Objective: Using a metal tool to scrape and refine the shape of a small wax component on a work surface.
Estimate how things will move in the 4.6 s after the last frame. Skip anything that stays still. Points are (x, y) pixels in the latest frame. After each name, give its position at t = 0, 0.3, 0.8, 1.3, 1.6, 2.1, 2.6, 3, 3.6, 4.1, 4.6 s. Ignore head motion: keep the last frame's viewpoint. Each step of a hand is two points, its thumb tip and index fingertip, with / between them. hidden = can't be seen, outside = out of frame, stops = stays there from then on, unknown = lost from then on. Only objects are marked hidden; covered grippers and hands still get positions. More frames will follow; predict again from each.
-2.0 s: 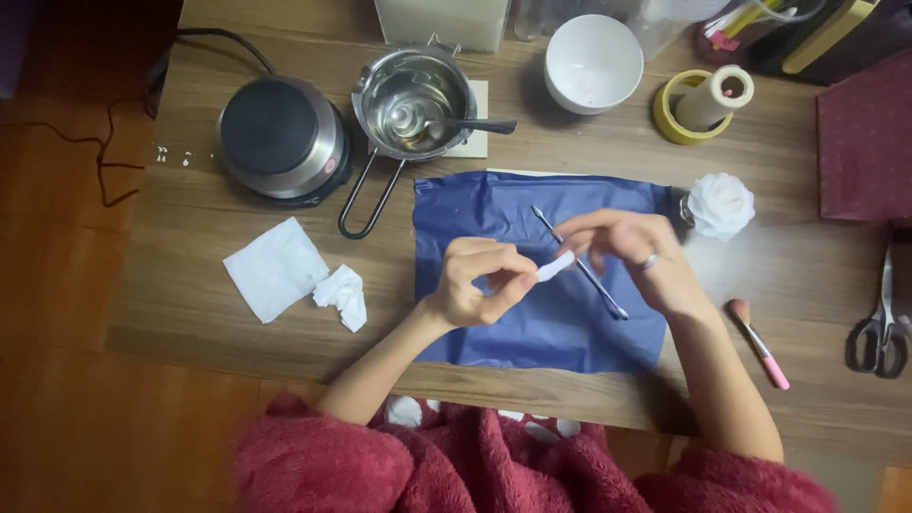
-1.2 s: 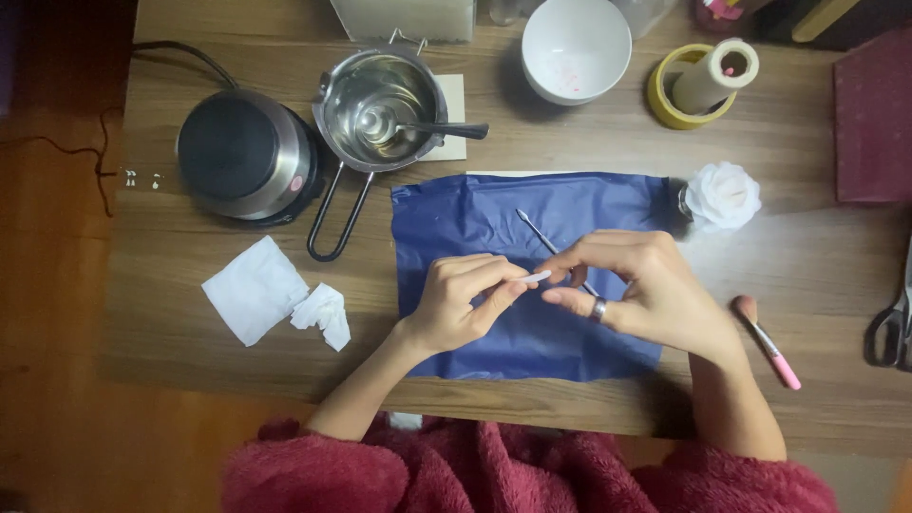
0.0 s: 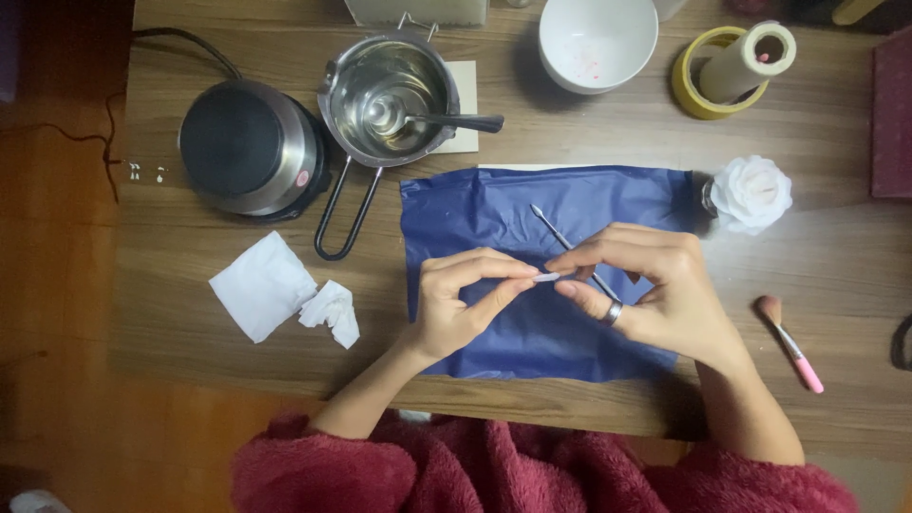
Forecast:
small white wax piece: (546, 276) (543, 281) (535, 278) (548, 276) (558, 280) (557, 283) (526, 268) (538, 272) (533, 283) (524, 282) (509, 279)
left hand: (530, 277)/(537, 273) (531, 280)/(542, 276) (531, 282)/(538, 272) (536, 285)/(543, 267) (534, 283)/(542, 279) (533, 286)/(540, 285) (509, 271)/(504, 263) (520, 278)/(517, 272) (523, 289)/(523, 284) (521, 288)/(518, 278) (513, 284)/(522, 286)
right hand: (554, 285)/(550, 278) (551, 281)/(550, 283) (551, 281)/(553, 281) (540, 282)/(542, 275) (542, 289)/(546, 285) (540, 292)/(547, 291) (533, 303)/(542, 262) (524, 282)/(528, 271) (528, 286)/(528, 283) (538, 287)/(532, 287) (526, 294)/(524, 283)

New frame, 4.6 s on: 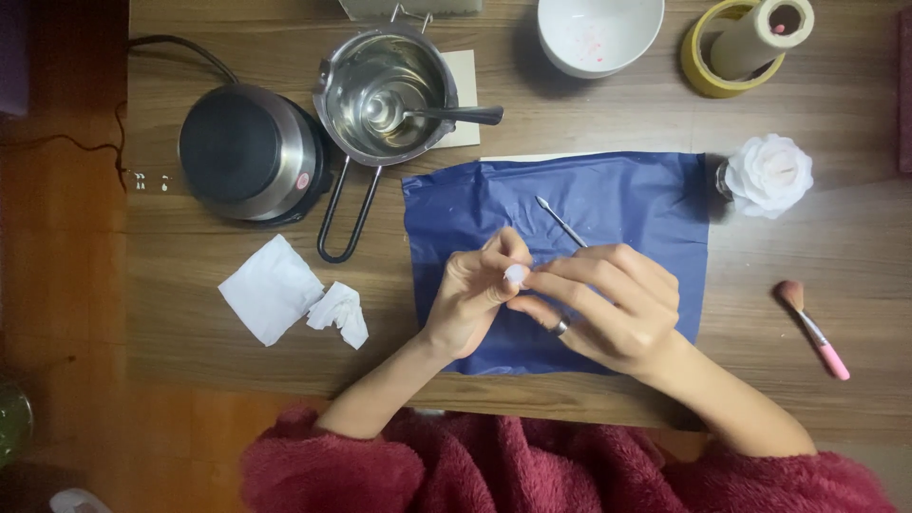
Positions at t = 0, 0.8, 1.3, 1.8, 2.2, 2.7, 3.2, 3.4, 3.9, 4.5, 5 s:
small white wax piece: (514, 274) (507, 277) (503, 281) (507, 300) (513, 303) (511, 274) (515, 272) (517, 270) (516, 267) (519, 267) (546, 272)
left hand: (519, 278)/(529, 280) (527, 288)/(529, 269) (529, 288)/(525, 281) (533, 306)/(526, 294) (532, 307)/(527, 293) (522, 283)/(527, 270) (520, 273)/(525, 264) (522, 271)/(524, 265) (520, 270)/(522, 262) (521, 271)/(520, 263) (527, 268)/(528, 262)
right hand: (532, 289)/(530, 279) (555, 293)/(545, 290) (562, 301)/(543, 290) (541, 293)/(532, 290) (548, 296)/(540, 295) (566, 284)/(542, 270) (568, 284)/(541, 265) (569, 284)/(539, 262) (558, 274)/(537, 261) (560, 277)/(533, 259) (534, 281)/(530, 269)

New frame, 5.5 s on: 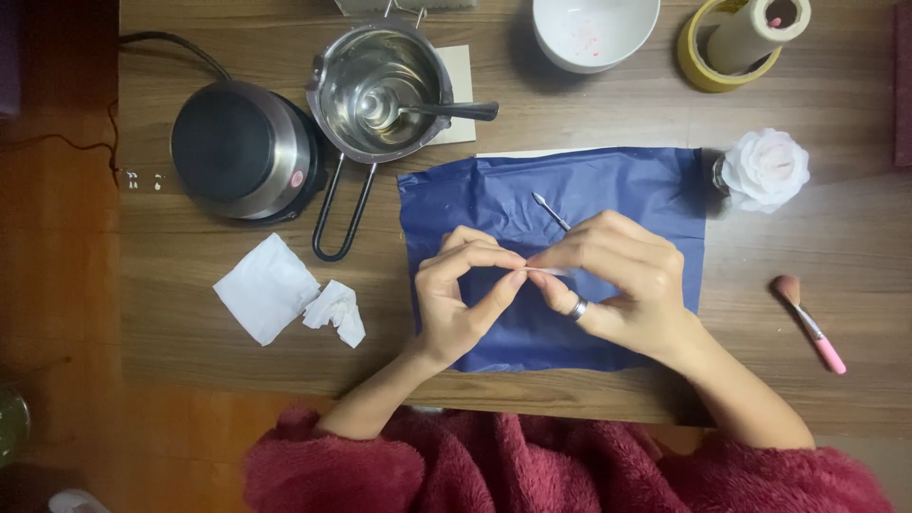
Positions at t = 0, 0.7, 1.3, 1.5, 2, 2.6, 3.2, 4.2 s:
small white wax piece: (543, 269) (544, 267) (545, 266) (552, 264) (552, 263) (540, 269) (519, 266) (523, 265)
left hand: (524, 270)/(524, 265) (527, 273)/(530, 265) (531, 272)/(527, 272) (517, 266)/(516, 274) (458, 234)/(470, 262) (521, 271)/(522, 260) stops
right hand: (527, 274)/(530, 274) (537, 267)/(539, 267) (536, 266)/(539, 266) (542, 262)/(544, 262) (541, 261)/(546, 260) (533, 275)/(536, 271) (558, 280)/(537, 266) (540, 270)/(533, 266)

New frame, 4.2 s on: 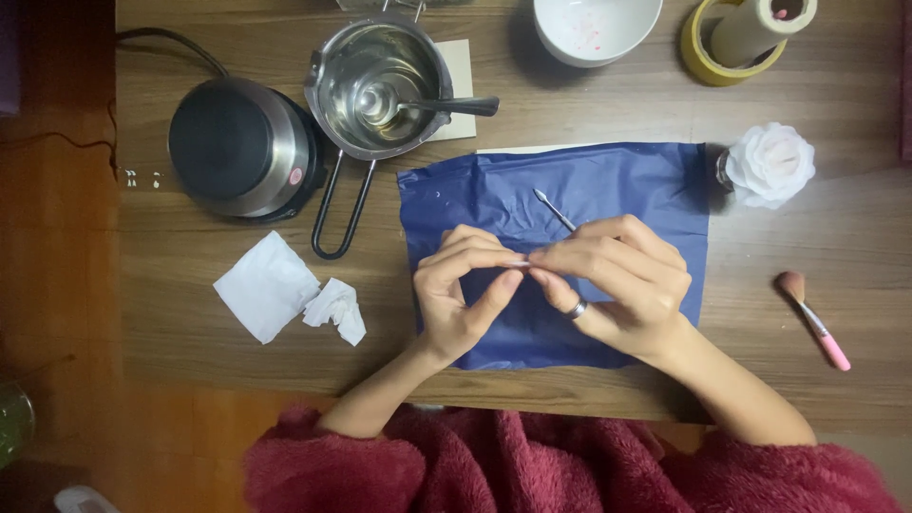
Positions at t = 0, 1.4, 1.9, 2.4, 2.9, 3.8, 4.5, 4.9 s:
small white wax piece: (523, 264) (532, 282) (534, 282) (535, 283) (505, 288) (517, 284) (509, 281) (514, 271)
left hand: (520, 271)/(525, 264) (532, 283)/(531, 283) (533, 284)/(531, 284) (525, 284)/(523, 286) (530, 283)/(525, 284) (528, 283)/(525, 283) (526, 277)/(524, 277) (528, 279)/(522, 262)
right hand: (539, 268)/(532, 264) (533, 286)/(526, 277) (543, 287)/(536, 286) (536, 298)/(530, 270) (565, 287)/(535, 284) (532, 283)/(523, 271) (545, 267)/(531, 274) (543, 270)/(534, 269)

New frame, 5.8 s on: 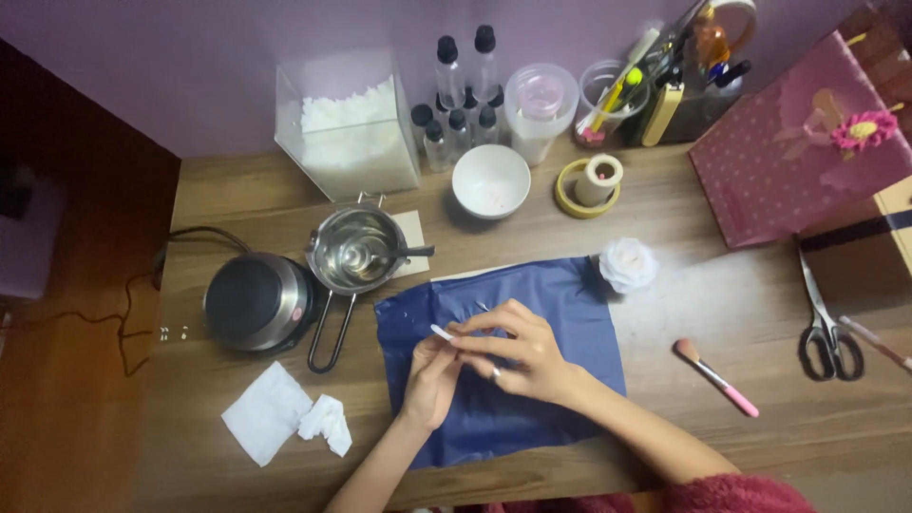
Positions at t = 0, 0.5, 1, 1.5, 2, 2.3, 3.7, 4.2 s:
small white wax piece: (443, 333) (452, 342) (460, 340) (466, 346) (468, 340) (473, 336) (456, 321) (458, 319)
small clear jar with lilac top: (542, 100) (542, 100) (536, 101) (603, 58) (567, 161) (556, 164) (545, 167) (545, 167)
left hand: (455, 342)/(461, 341) (458, 349)/(467, 356) (465, 342)/(472, 355) (474, 350)/(475, 358) (472, 348)/(479, 348) (475, 344)/(481, 354) (464, 335)/(463, 332) (473, 327)/(471, 325)
right hand: (465, 353)/(452, 341) (539, 89)/(562, 67) (516, 105)/(560, 69) (596, 68)/(631, 28) (573, 188)/(574, 140) (558, 189)/(567, 143) (605, 112)/(627, 122) (521, 329)/(530, 311)

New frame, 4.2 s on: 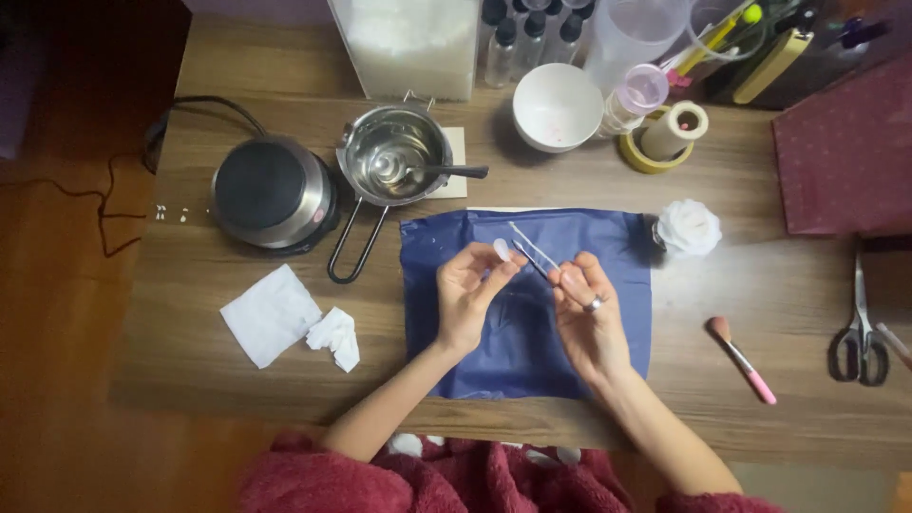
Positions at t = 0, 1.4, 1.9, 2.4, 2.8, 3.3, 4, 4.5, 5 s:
small white wax piece: (503, 251) (491, 268) (492, 272) (498, 274) (479, 254) (488, 260) (478, 252) (510, 265) (510, 256)
thin white wick: (534, 247) (521, 294) (518, 294) (520, 295) (515, 287) (518, 283) (557, 281) (510, 295) (513, 290)
left hand: (519, 263)/(516, 260) (512, 276)/(504, 273) (514, 279)/(506, 278) (519, 284)/(509, 283) (496, 264)/(492, 267) (508, 270)/(500, 275) (494, 263)/(490, 266) (526, 285)/(518, 278) (524, 276)/(525, 267)
right hand: (563, 274)/(575, 257) (531, 306)/(542, 294) (524, 304)/(527, 297) (526, 303)/(527, 294) (510, 319)/(517, 288) (532, 295)/(532, 291) (600, 253)/(608, 248) (507, 265)/(517, 260) (504, 262)/(514, 250)

